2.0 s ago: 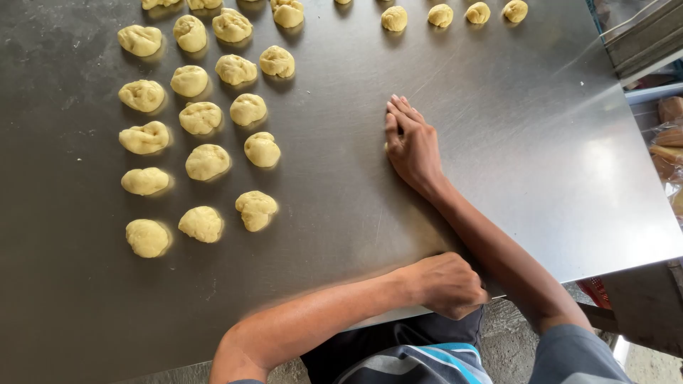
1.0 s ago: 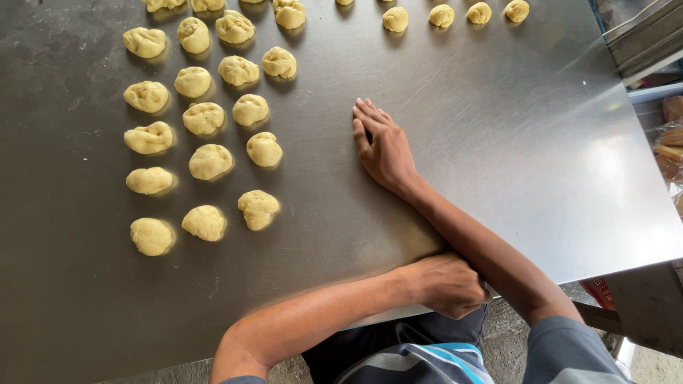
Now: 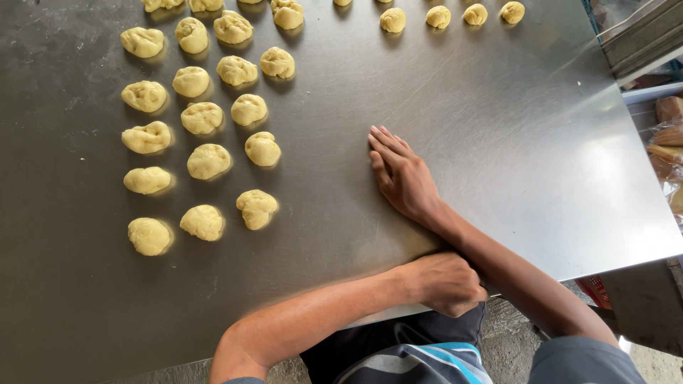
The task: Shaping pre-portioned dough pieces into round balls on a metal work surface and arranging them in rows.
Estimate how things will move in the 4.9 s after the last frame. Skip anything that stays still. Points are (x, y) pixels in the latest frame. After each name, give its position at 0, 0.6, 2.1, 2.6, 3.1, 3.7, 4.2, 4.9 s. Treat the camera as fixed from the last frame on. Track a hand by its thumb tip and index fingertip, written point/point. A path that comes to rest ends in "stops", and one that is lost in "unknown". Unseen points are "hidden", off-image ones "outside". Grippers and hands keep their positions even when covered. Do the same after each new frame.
right hand: (374, 156)/(368, 135) (361, 132)/(358, 111) (362, 126)/(361, 105) (393, 119)/(391, 105) (379, 155)/(375, 133) (357, 129)/(356, 108) (385, 121)/(383, 103) (391, 130)/(389, 112)

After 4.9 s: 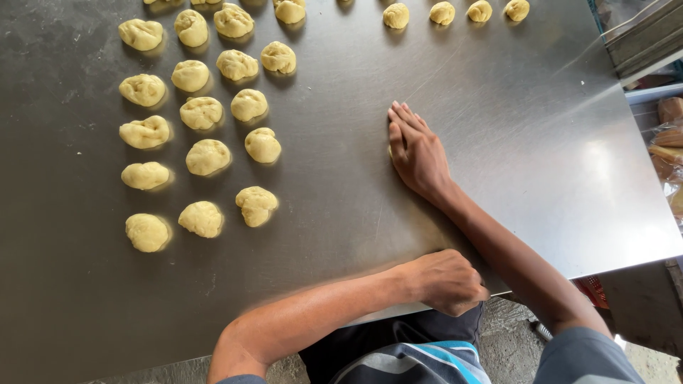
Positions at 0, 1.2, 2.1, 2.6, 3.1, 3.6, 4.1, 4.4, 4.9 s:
small yellow dough ball: (394, 153) hidden hidden hidden (400, 150) (405, 161) (410, 174) (413, 182) (416, 181)
right hand: (392, 128)/(390, 109) (363, 152)/(359, 128) (381, 153)/(378, 130) (364, 123)/(365, 101) (402, 124)/(399, 107) (376, 152)/(369, 131) (392, 188)/(393, 177) (405, 187)/(402, 173) (406, 193)/(402, 172)

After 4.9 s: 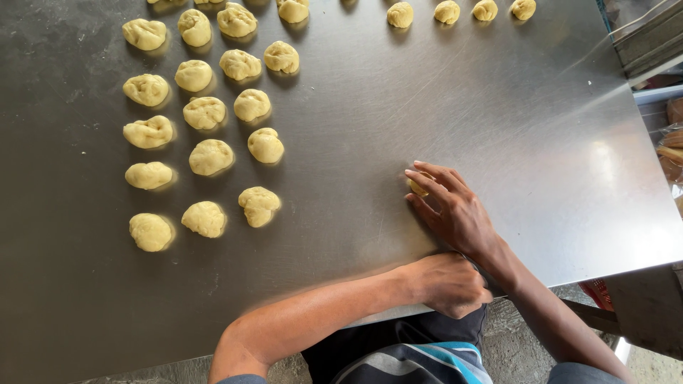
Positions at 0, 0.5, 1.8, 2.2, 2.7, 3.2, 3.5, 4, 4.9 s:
small yellow dough ball: (420, 183) (418, 185) (369, 29) (364, 16) (362, 16) (353, 18) (358, 21) stops
yellow dough piece: (282, 58) (282, 58) (282, 58) (282, 58) (282, 58) (282, 58) (282, 58) (277, 55) (299, 58)
left hand: (471, 296)/(464, 299) (470, 294)/(460, 298) (472, 292)/(456, 293) (463, 289)/(453, 290) (466, 289)/(453, 292) (466, 289)/(455, 292) (469, 293)/(454, 294) (459, 286)/(456, 286) (458, 290)/(452, 288)
right hand: (410, 195)/(407, 174) (414, 193)/(405, 175) (357, 24)/(358, 10) (349, 9)/(358, 21) (365, 23)/(361, 6) (355, 32)/(352, 9) (326, 49)/(318, 35) (261, 65)/(262, 39) (282, 61)/(282, 42)

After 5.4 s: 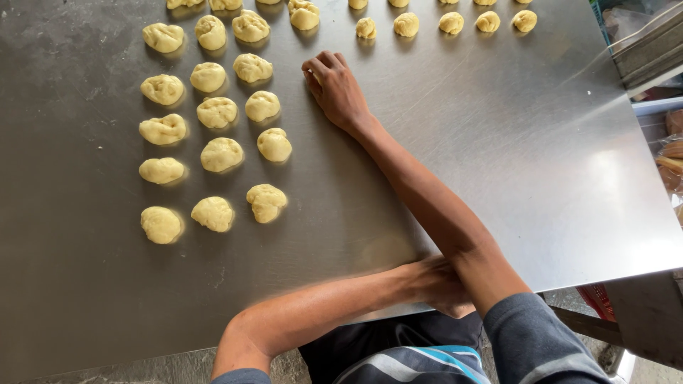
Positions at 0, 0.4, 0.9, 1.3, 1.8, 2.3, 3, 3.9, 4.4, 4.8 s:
yellow dough piece: (317, 76) (327, 91) (358, 131) (383, 165) hidden hidden (413, 173) hidden hidden hidden
left hand: (463, 290)/(456, 294) (470, 294)/(462, 297) (474, 299)/(462, 299) stops
right hand: (305, 73)/(304, 72) (325, 90)/(318, 84) (350, 139)/(346, 133) (372, 157)/(366, 153) (372, 151)/(370, 125) (354, 160)/(344, 140) (401, 161)/(395, 145) (374, 179)/(363, 160) (365, 146)/(359, 125) (359, 145)/(354, 123)

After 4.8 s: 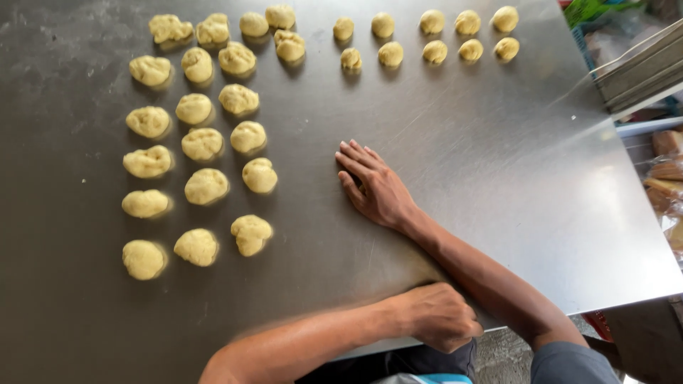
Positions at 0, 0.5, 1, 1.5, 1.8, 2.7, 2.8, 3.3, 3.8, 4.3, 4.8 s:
right hand: (341, 176)/(336, 154) (341, 182)/(335, 156) (341, 182)/(335, 158) (346, 191)/(337, 170) (365, 210)/(355, 195) (377, 185)/(371, 166) (368, 172)/(364, 156) (347, 209)/(338, 188) (358, 163)/(354, 149) (360, 205)/(355, 185) (351, 157)/(348, 143)

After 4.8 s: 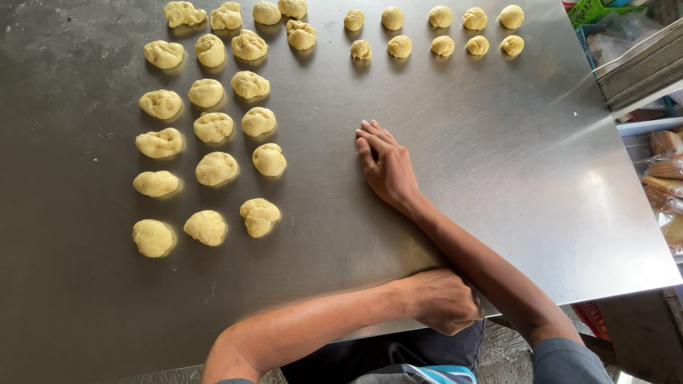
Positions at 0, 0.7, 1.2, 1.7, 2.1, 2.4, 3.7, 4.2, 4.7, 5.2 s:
right hand: (361, 143)/(358, 130) (380, 155)/(378, 137) (358, 186)/(350, 169) (376, 145)/(374, 129) (359, 189)/(352, 170) (385, 180)/(385, 159) (358, 154)/(355, 139) (394, 171)/(391, 153) (349, 169)/(343, 149) (387, 166)/(385, 148)

